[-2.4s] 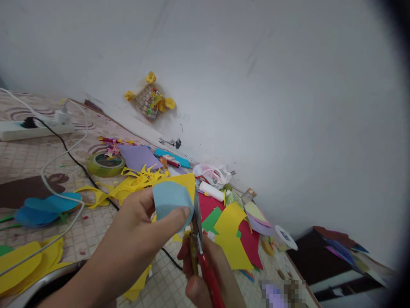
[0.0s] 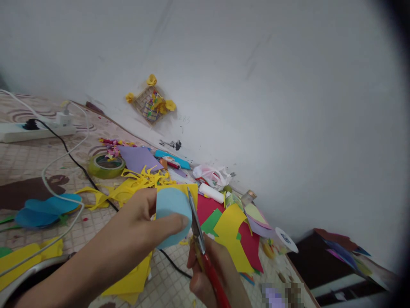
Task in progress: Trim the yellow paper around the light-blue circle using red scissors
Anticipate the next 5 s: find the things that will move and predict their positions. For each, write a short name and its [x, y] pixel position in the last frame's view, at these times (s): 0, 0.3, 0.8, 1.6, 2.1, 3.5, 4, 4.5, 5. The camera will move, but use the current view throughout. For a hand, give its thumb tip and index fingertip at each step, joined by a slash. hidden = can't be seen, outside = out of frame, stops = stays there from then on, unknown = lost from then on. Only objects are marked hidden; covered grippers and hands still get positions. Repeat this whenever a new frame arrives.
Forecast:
red-handled scissors: [200, 242] [200, 241] [252, 231] [189, 246] [194, 245] [198, 246] [198, 245] stops
light-blue paper template: [173, 215] [173, 213] [195, 257] [153, 189] [170, 211] [171, 216] stops
folded yellow paper piece: [184, 191] [185, 192] [211, 250] [170, 179] [183, 191] [182, 194] [177, 190] stops
left hand: [190, 221]/[177, 236] [190, 220]/[183, 231] [197, 266]/[197, 275] [171, 180]/[167, 188] [190, 203]/[186, 218] [186, 207]/[179, 229] [186, 206]/[179, 226] [188, 208]/[182, 225] [189, 210]/[179, 219]
right hand: [193, 278]/[190, 247] [194, 284]/[190, 263] [210, 255]/[218, 245] [183, 277]/[170, 261] [189, 275]/[173, 255] [186, 279]/[184, 257] [187, 263]/[183, 265] unknown

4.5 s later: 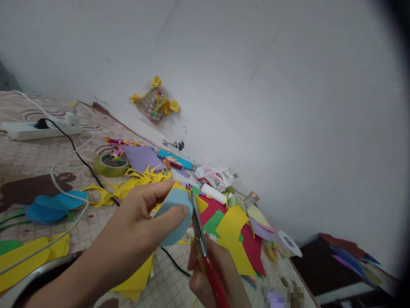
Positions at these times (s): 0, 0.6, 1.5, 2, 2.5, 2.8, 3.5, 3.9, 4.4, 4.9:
red-handled scissors: [202, 245] [204, 245] [204, 247] [204, 249] [228, 263] [244, 272] [244, 229] [188, 247] [197, 245] [199, 245]
light-blue paper template: [174, 215] [174, 216] [171, 229] [170, 228] [169, 229] [171, 227] [191, 243] [153, 183] [172, 218] [174, 218]
folded yellow paper piece: [181, 188] [180, 188] [184, 200] [183, 199] [183, 200] [190, 210] [206, 241] [171, 182] [191, 202] [192, 204]
left hand: [192, 207]/[186, 224] [193, 210]/[183, 218] [189, 227]/[188, 240] [188, 225]/[184, 236] [188, 224]/[188, 234] [191, 225]/[184, 234] [206, 234]/[196, 249] [169, 173]/[165, 187] [202, 213]/[187, 226] [199, 213]/[191, 229]

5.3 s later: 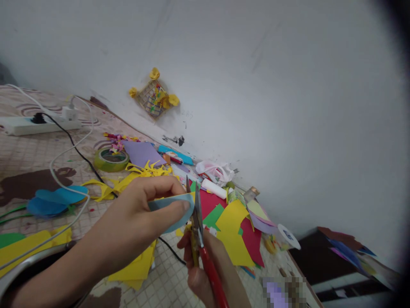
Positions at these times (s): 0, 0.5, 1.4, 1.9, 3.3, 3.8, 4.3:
red-handled scissors: [199, 238] [199, 238] [201, 239] [203, 244] [212, 226] [227, 221] [232, 227]
light-blue paper template: [173, 211] [173, 212] [172, 215] [170, 225] [168, 260] [182, 241] [188, 249]
folded yellow paper piece: [192, 196] [192, 197] [191, 199] [187, 206] [124, 270] [65, 267] [41, 246]
left hand: [198, 209]/[185, 226] [193, 203]/[190, 221] [192, 207]/[176, 220] [187, 219]/[174, 228] [131, 244]/[108, 288] [70, 274]/[66, 276] [131, 240]/[134, 226]
right hand: [194, 275]/[180, 242] [192, 272]/[181, 251] [195, 272]/[188, 237] [199, 286]/[191, 256] [177, 244]/[189, 240] [193, 232]/[203, 232] [200, 234]/[210, 234]

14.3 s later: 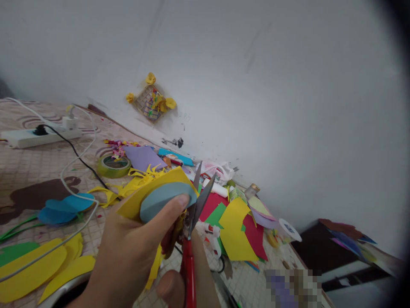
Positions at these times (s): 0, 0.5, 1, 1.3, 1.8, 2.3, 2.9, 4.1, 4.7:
red-handled scissors: [188, 233] [189, 230] [194, 231] [199, 232] stops

